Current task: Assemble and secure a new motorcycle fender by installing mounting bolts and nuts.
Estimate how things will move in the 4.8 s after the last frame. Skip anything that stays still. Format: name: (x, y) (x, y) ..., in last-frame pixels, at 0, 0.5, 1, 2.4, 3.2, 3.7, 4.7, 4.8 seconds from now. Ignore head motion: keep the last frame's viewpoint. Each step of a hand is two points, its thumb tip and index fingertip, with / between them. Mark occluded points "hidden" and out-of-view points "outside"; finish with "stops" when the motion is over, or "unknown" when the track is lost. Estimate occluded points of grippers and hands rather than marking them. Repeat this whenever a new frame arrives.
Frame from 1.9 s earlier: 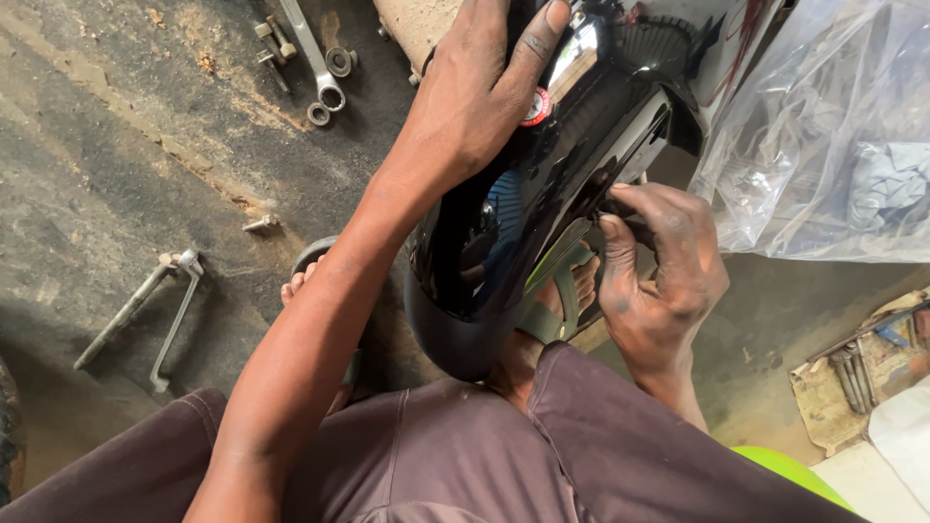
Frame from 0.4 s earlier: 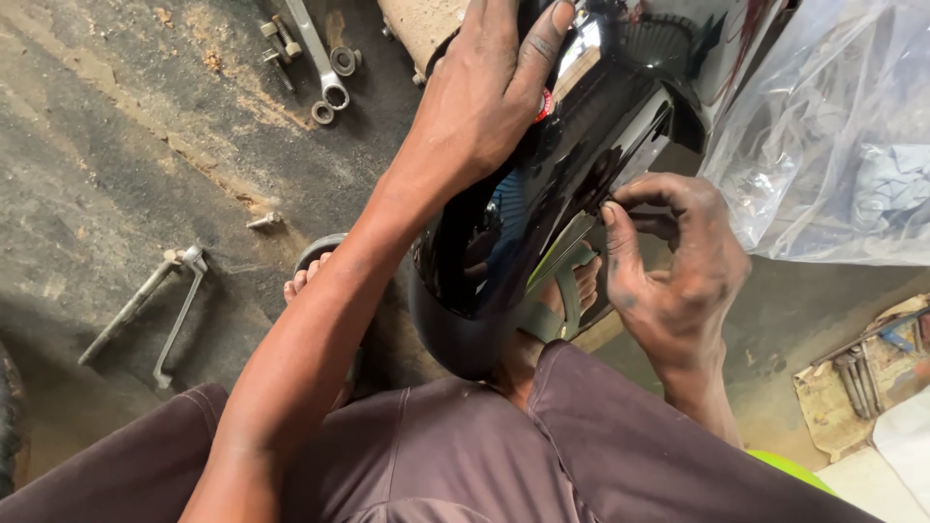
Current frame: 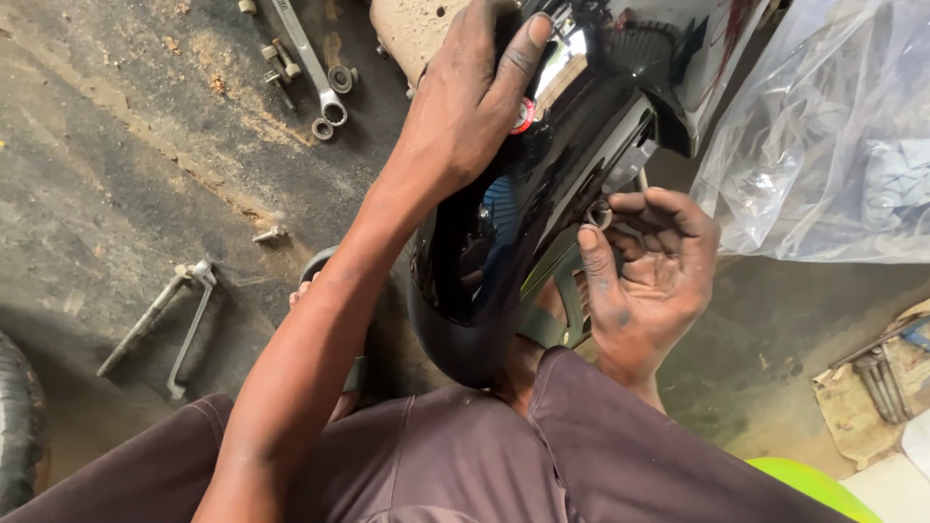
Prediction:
glossy black motorcycle fender: (570, 145) (572, 149) (596, 127) (584, 108) (584, 108) (584, 108) (573, 164) (574, 163)
small ring-shaped fastener: (599, 216) (601, 215) (615, 231) (680, 217) (663, 213) (669, 187) (654, 164) (654, 163)
left hand: (534, 32)/(508, 14) (548, 38)/(527, 3) (551, 47)/(526, 28) (661, 232)/(705, 191) (650, 220)/(672, 193) (628, 198)/(632, 186) (571, 57)/(512, 25) (570, 54)/(511, 25)
right hand: (584, 226)/(647, 198) (600, 223)/(656, 188) (594, 240)/(649, 209) (657, 216)/(707, 216) (650, 227)/(671, 199) (660, 213)/(680, 185) (663, 175)/(674, 151) (662, 172)/(674, 148)

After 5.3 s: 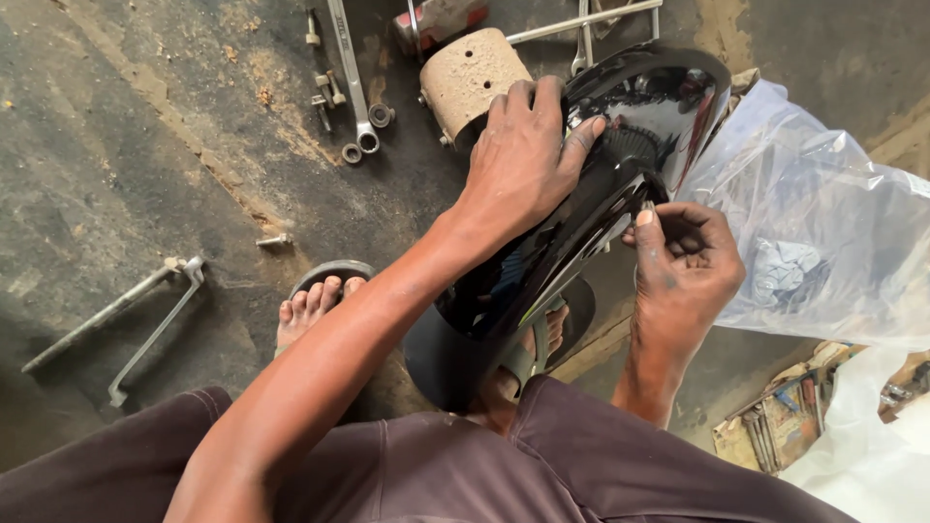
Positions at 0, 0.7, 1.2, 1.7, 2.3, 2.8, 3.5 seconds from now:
small ring-shaped fastener: (647, 208) (639, 201) (641, 196) (642, 193) (652, 190) (662, 193) (660, 195)
left hand: (598, 126)/(555, 94) (596, 119)/(551, 93) (594, 116)/(544, 85) (594, 115)/(540, 84) (601, 120)/(535, 93) (612, 122)/(547, 94) (611, 121)/(543, 95)
right hand: (641, 210)/(656, 207) (631, 213)/(654, 193) (638, 206)/(655, 186) (637, 199)/(652, 186) (644, 193)/(666, 184) (656, 199)/(688, 188) (657, 201)/(694, 200)

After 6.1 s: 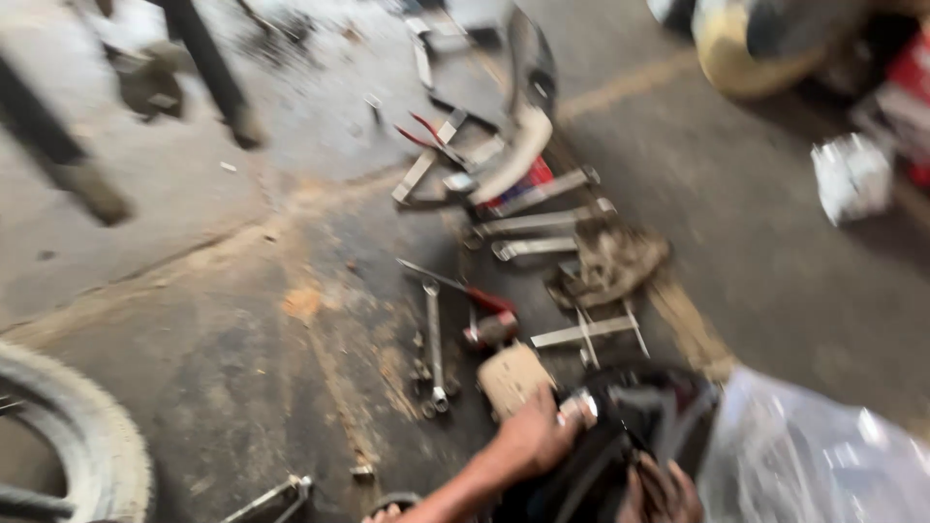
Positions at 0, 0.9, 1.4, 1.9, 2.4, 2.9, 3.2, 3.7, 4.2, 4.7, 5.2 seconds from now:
glossy black motorcycle fender: (610, 450) (590, 441) (589, 440) (583, 440) (587, 438) (612, 428) (619, 435) (619, 436) (612, 437) stops
small ring-shaped fastener: hidden (630, 455) (630, 453) (629, 458) (633, 450) (624, 451) (619, 451) (610, 451) stops
left hand: (578, 407)/(543, 393) (577, 394)/(541, 395) (576, 395)/(540, 396) (576, 395)/(539, 391) (572, 398)/(542, 393) (628, 447)/(637, 439) (625, 458)/(641, 448) (621, 459)/(620, 399) (608, 455)/(597, 389) (610, 455)/(598, 381) (613, 459)/(597, 379)

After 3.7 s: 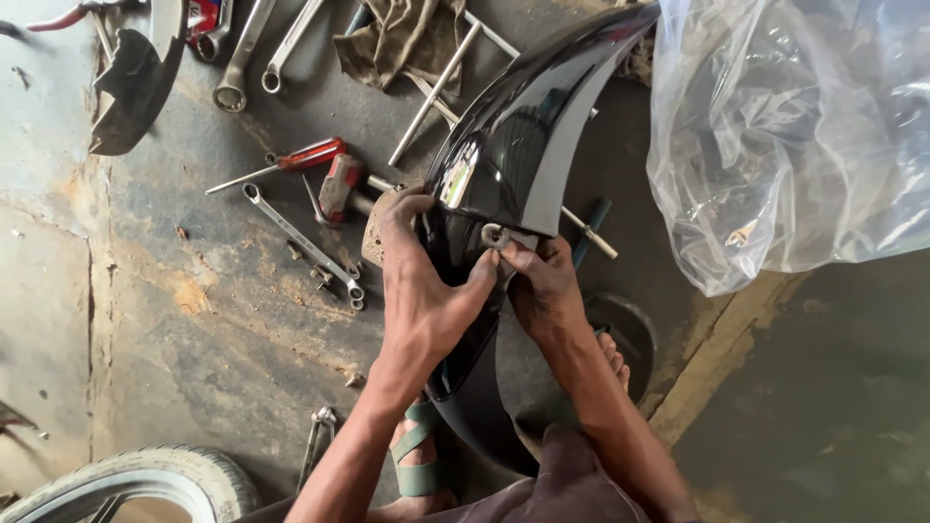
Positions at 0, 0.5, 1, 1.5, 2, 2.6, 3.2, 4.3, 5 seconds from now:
glossy black motorcycle fender: (491, 211) (493, 213) (490, 209) (491, 211) (486, 218) (475, 224) (474, 225) (482, 225) (481, 227)
small ring-shaped fastener: (494, 235) (497, 237) (503, 232) (505, 232) (496, 240) (491, 242) (498, 243) (510, 250) (505, 250)
left hand: (486, 252)/(426, 197) (483, 252)/(425, 191) (493, 243)/(424, 178) (494, 248)/(424, 175) (485, 260)/(422, 182) (483, 261)/(417, 184) (471, 258)/(417, 189) stops
right hand: (510, 248)/(504, 235) (509, 246)/(505, 230) (512, 241)/(509, 223) (513, 245)/(509, 226) (508, 253)/(503, 231) (501, 249)/(493, 238) (542, 249)/(519, 229) (517, 211)/(504, 205) (529, 223)/(506, 200)

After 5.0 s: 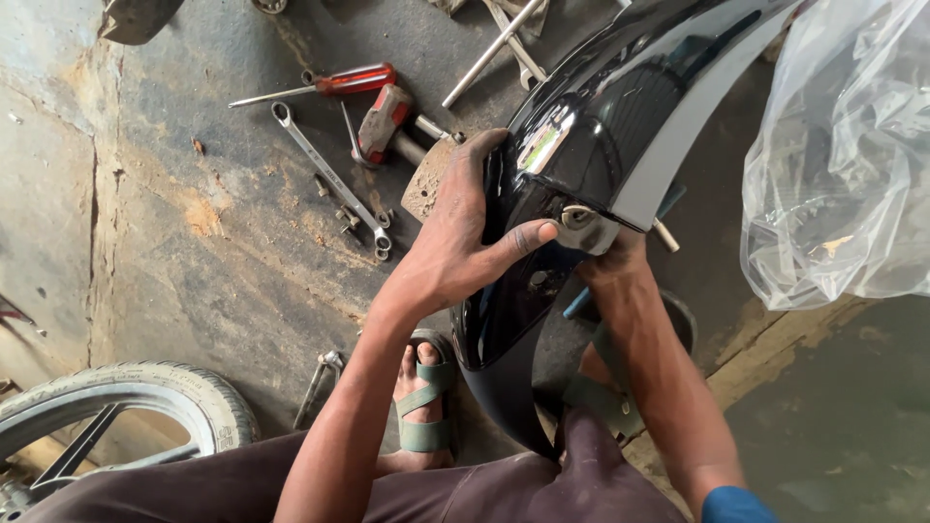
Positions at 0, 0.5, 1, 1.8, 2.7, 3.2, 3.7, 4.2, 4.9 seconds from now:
small ring-shaped fastener: (575, 216) (576, 216) (576, 218) (571, 213) (567, 206) (568, 204) (567, 203) (570, 203) (555, 198)
left hand: (554, 234)/(496, 136) (551, 234)/(493, 142) (553, 235)/(493, 141) (551, 230)/(492, 139) (564, 233)/(518, 132) (563, 236)/(517, 133) (559, 232)/(511, 130) (559, 233)/(508, 133) (550, 241)/(491, 137)
right hand: (613, 190)/(586, 157) (614, 155)/(584, 140) (607, 177)/(589, 166) (608, 190)/(595, 171) (587, 187)/(574, 177) (582, 190)/(567, 176) (597, 176)/(581, 168) (630, 230)/(593, 183) (572, 204)/(581, 173)

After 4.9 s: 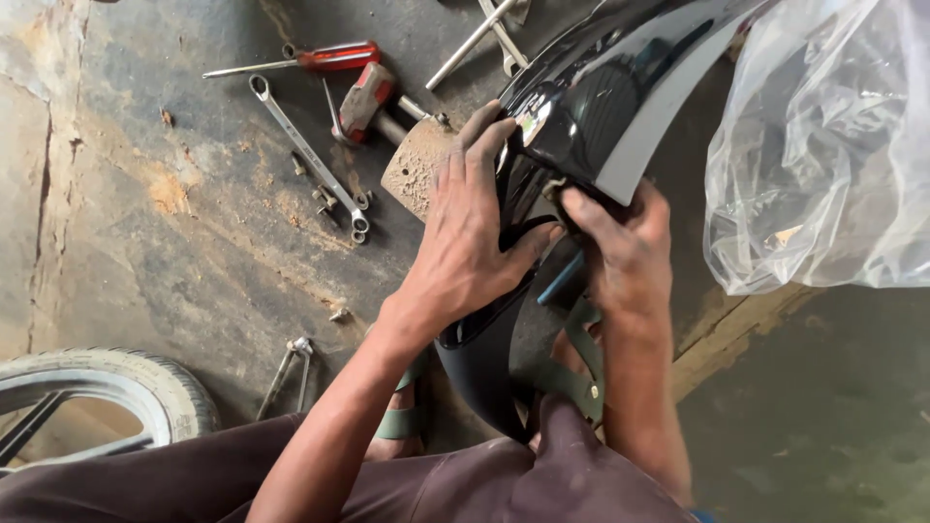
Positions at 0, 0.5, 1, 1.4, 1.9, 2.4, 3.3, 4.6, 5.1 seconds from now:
glossy black motorcycle fender: (555, 171) (548, 164) (545, 160) (541, 156) (527, 158) (500, 163) (475, 174) (477, 153) (464, 166)
small ring-shaped fastener: (555, 189) (549, 187) (554, 184) (553, 180) (545, 176) (536, 172) (506, 175) (491, 175) (518, 175)
left hand: (549, 231)/(503, 120) (524, 206)/(504, 151) (518, 205)/(499, 150) (516, 205)/(492, 147) (513, 211)/(491, 148) (504, 206)/(493, 168) (426, 175)/(401, 155) (451, 179)/(424, 139) (432, 177)/(404, 142)
right hand: (574, 194)/(580, 167) (568, 193)/(568, 178) (572, 192)/(584, 163) (573, 183)/(583, 154) (534, 166)/(555, 139) (558, 183)/(553, 154) (503, 189)/(528, 146) (524, 187)/(523, 154) (491, 167)/(495, 151)

